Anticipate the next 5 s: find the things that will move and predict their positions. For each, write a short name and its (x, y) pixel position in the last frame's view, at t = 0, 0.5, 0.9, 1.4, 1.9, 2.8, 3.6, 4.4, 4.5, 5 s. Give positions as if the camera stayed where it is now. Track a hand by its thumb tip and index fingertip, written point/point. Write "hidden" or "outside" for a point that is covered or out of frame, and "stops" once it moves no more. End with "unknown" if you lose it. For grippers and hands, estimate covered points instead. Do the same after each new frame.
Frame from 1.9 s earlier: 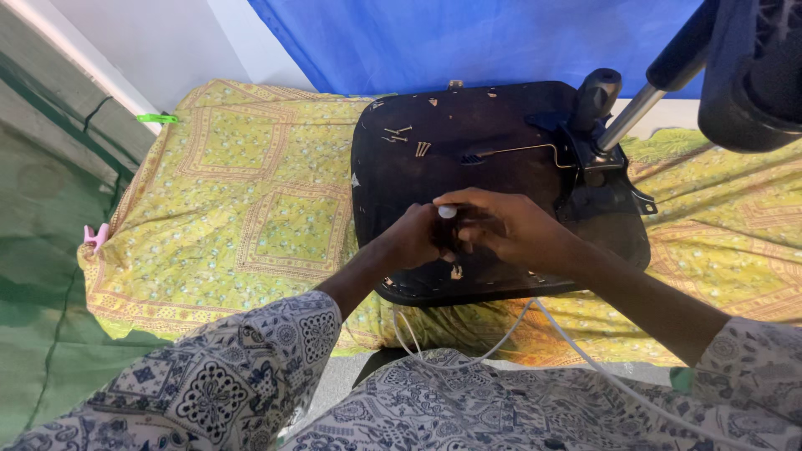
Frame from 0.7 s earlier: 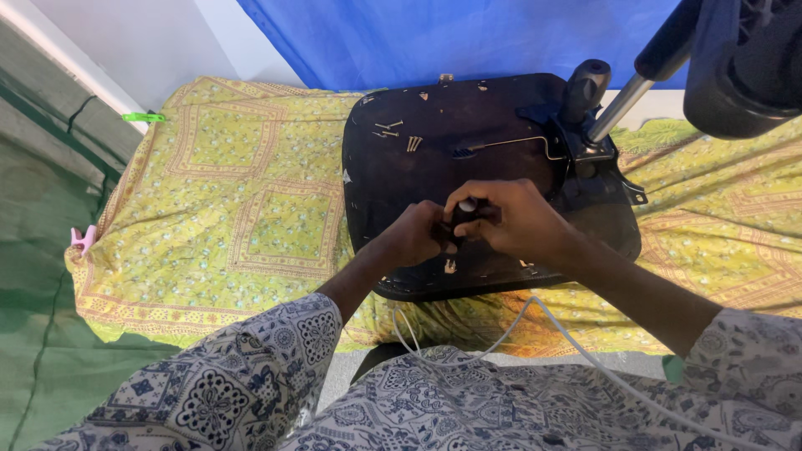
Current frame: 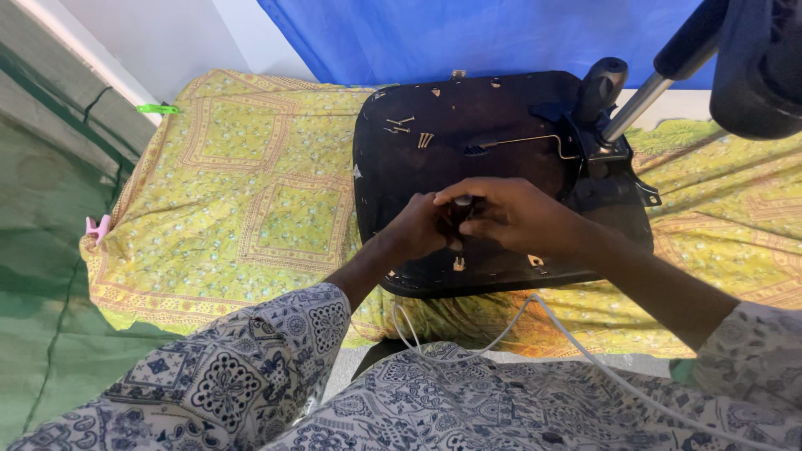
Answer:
dark-handled screwdriver: (460, 217) (485, 209) (474, 222) (482, 212) (474, 218) (470, 213) (471, 219) (470, 216) (472, 215) (478, 214)
left hand: (460, 243)/(465, 220) (480, 247)/(473, 223) (477, 244)/(480, 228) (475, 245)/(471, 224) (466, 245)/(467, 229) (471, 244)/(464, 224) (466, 245)/(467, 220) (468, 241)/(478, 225) (468, 246)/(473, 229) (479, 250)/(477, 221)
right hand: (463, 230)/(440, 203) (474, 226)/(500, 195) (481, 234)/(455, 206) (472, 225)/(470, 203) (473, 232)/(465, 211) (478, 224)/(450, 198) (477, 234)/(448, 206) (476, 225)/(456, 205) (473, 223)/(463, 204) (464, 233)/(458, 195)

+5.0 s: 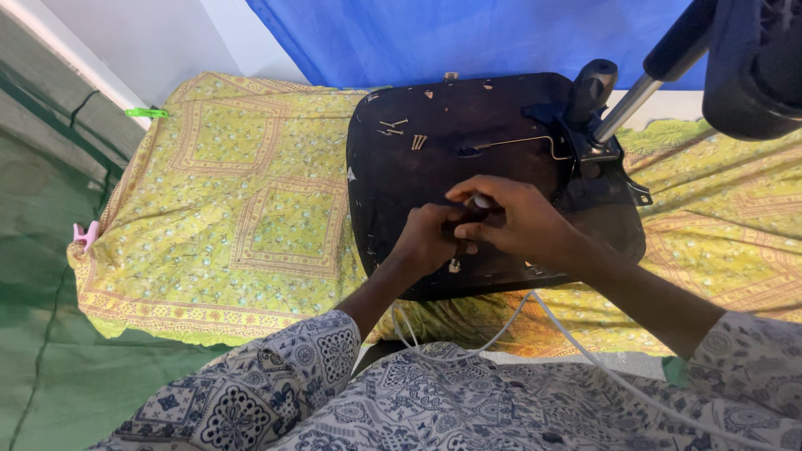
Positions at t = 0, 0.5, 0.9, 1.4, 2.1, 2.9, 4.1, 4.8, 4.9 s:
left hand: (474, 252)/(472, 222) (474, 253)/(473, 224) (471, 247)/(462, 229) (461, 241)/(476, 225) (458, 241)/(469, 221) (461, 246)/(465, 227) (468, 249)/(461, 232) stops
right hand: (459, 235)/(453, 197) (474, 224)/(463, 203) (463, 228)/(484, 201) (478, 219)/(462, 201) (469, 225)/(448, 199) (460, 231)/(445, 193) (473, 240)/(453, 220) (468, 241)/(462, 212) (474, 237)/(457, 220)

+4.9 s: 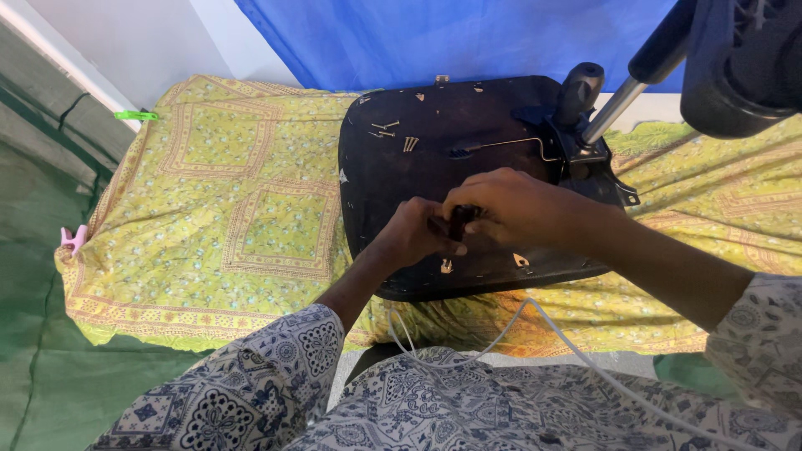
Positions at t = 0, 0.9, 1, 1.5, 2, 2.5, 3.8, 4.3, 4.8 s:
left hand: (461, 252)/(453, 234) (450, 252)/(448, 225) (455, 250)/(461, 229) (459, 250)/(455, 228) (470, 251)/(459, 222) (462, 250)/(473, 225) (457, 247)/(463, 221) (463, 247)/(466, 219) (460, 253)/(462, 224)
right hand: (464, 237)/(448, 220) (457, 228)/(432, 207) (464, 223)/(441, 209) (445, 232)/(461, 201) (453, 232)/(464, 199) (467, 239)/(446, 216) (468, 231)/(448, 206) (445, 230)/(480, 204) (455, 226)/(455, 197)

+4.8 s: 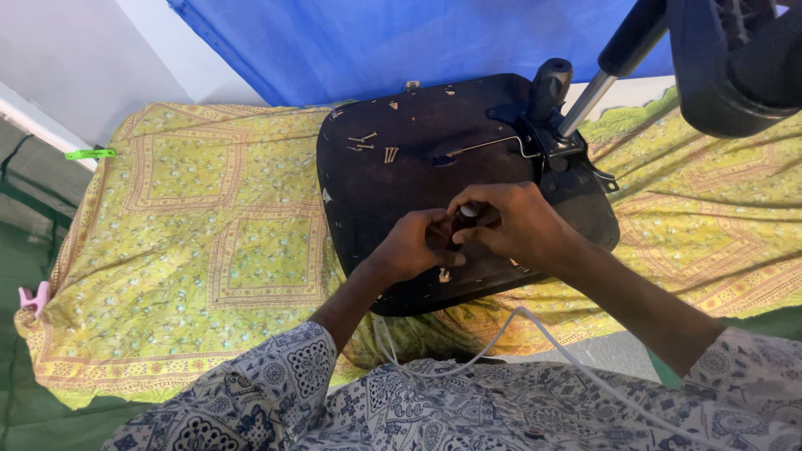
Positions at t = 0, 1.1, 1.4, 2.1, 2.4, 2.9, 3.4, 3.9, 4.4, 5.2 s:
left hand: (462, 263)/(459, 234) (461, 255)/(462, 226) (462, 258)/(468, 235) (461, 263)/(458, 238) (462, 260)/(463, 238) (464, 261)/(461, 240) (462, 259)/(469, 236) (463, 265)/(457, 244) (463, 271)/(455, 252) (454, 261)/(456, 243)
right hand: (457, 239)/(454, 210) (452, 243)/(463, 209) (461, 245)/(460, 221) (473, 243)/(444, 229) (470, 234)/(454, 219) (442, 235)/(477, 214) (463, 244)/(459, 226) (448, 242)/(475, 221) (448, 240)/(464, 222) (466, 247)/(462, 220)

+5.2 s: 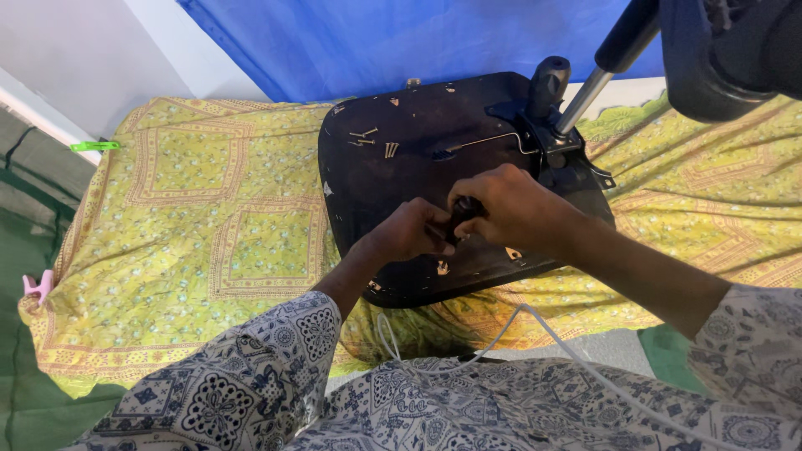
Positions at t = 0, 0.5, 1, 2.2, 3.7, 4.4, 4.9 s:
dark-handled screwdriver: (460, 217) (477, 223) (503, 258) (477, 220) (433, 209) (406, 231) (398, 229)
silver screw: (390, 150) (390, 150) (390, 150) (384, 189) (378, 285) stops
left hand: (451, 252)/(454, 234) (359, 266)/(360, 257) (357, 231)/(347, 225) (380, 186)/(382, 187) (377, 289)/(371, 276) (379, 288)/(368, 283) (380, 286)/(368, 282)
right hand: (463, 235)/(459, 209) (460, 213)/(508, 217) (536, 232)/(554, 264) (500, 229)/(499, 242) (447, 210)/(448, 195) (414, 229)/(413, 212) (405, 229)/(402, 212)

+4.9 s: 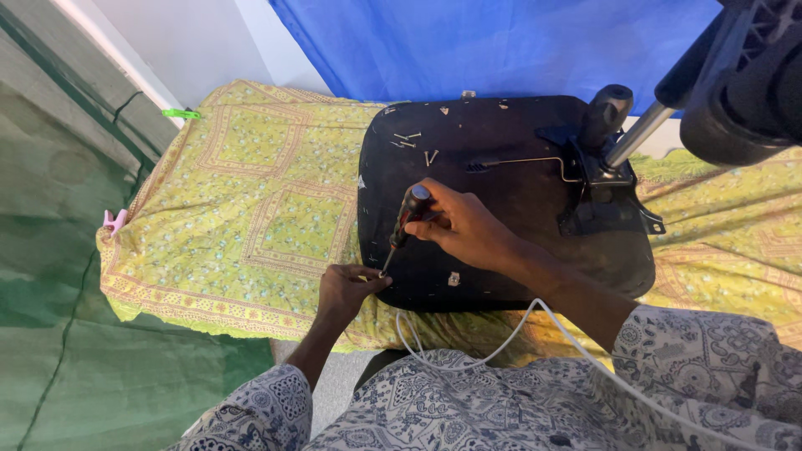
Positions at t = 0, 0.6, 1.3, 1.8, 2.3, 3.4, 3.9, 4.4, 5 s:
dark-handled screwdriver: (402, 227) (394, 231) (395, 227) (382, 236) (375, 227) (369, 230) (369, 234) stops
left hand: (388, 282)/(378, 275) (386, 282)/(379, 275) (386, 281)/(378, 274) (384, 286)/(378, 264) (384, 257)/(380, 242) (383, 258)/(369, 242) (384, 260)/(367, 242) (384, 260)/(372, 234) (383, 262)/(372, 235)
right hand: (408, 228)/(410, 211) (401, 236)/(401, 213) (401, 229)/(406, 213) (380, 248)/(380, 217) (362, 242)/(357, 201) (366, 240)/(358, 207) (373, 241)/(371, 208) (365, 247)/(363, 217) (360, 253)/(355, 221)

